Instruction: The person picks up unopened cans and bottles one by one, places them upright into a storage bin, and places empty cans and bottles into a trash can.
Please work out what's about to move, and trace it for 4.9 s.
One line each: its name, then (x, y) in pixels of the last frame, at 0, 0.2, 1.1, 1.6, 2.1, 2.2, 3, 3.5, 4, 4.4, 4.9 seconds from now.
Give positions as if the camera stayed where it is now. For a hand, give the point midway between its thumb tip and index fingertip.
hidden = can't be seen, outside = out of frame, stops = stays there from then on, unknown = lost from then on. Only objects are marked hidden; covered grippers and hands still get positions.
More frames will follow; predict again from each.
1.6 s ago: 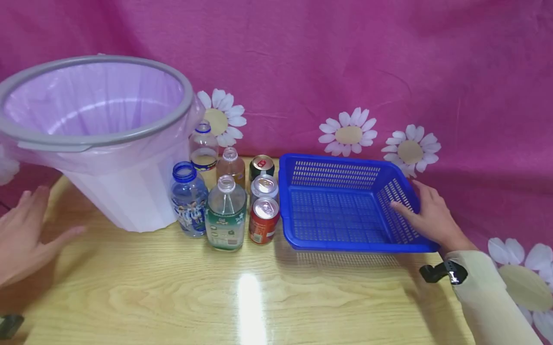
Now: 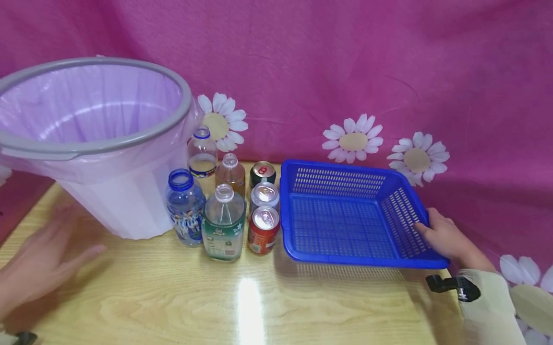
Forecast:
left hand: (108, 222) (111, 222) (113, 228) (124, 239) (146, 238) (149, 236) (165, 208) (184, 197) (191, 186) (191, 185) (193, 192)

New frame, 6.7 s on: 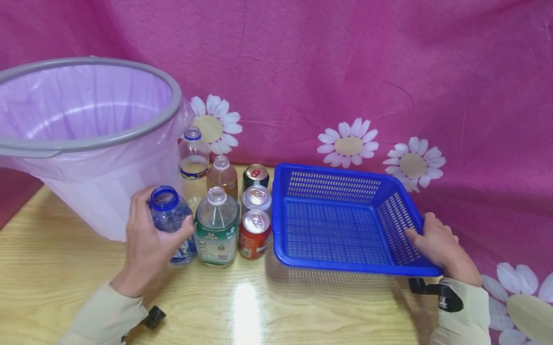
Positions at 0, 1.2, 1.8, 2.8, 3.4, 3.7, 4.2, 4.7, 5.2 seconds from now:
blue plastic bottle: (172, 225) (173, 225) (173, 226) (167, 225) (164, 223) (155, 221) (142, 216) (127, 214) (119, 205)
left hand: (184, 203) (185, 205) (186, 206) (181, 204) (178, 203) (172, 200) (160, 197) (145, 193) (140, 185)

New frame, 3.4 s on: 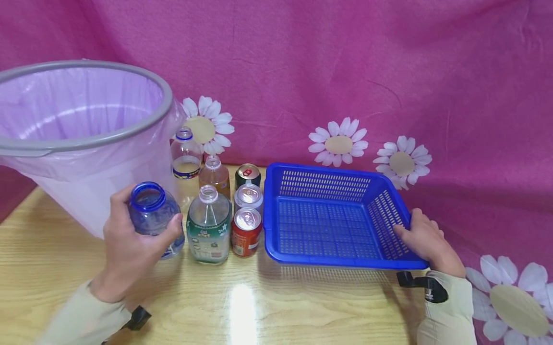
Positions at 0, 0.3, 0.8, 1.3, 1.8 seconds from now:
blue plastic bottle: (156, 221) (147, 219) (134, 215) (119, 212) (111, 203)
left hand: (170, 202) (164, 198) (152, 195) (136, 192) (131, 183)

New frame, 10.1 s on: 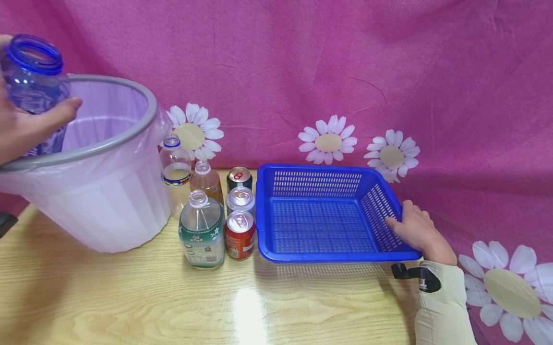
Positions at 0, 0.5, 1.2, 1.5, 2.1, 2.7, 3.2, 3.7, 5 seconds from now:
blue plastic bottle: (36, 98) (52, 104) (65, 112) (70, 114) (74, 116) (79, 117) (81, 119) stops
left hand: (65, 74) (86, 84) (96, 100) (98, 104) (105, 108) (106, 111) (108, 114) (108, 119) (109, 122)

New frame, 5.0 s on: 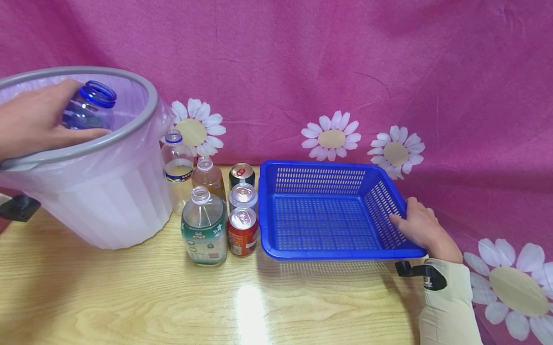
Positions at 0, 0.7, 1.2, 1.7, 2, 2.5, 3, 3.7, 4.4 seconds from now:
left hand: (111, 117) (110, 120) (111, 122) (116, 123) (116, 122) (116, 121) (114, 116) (109, 111) (132, 108)

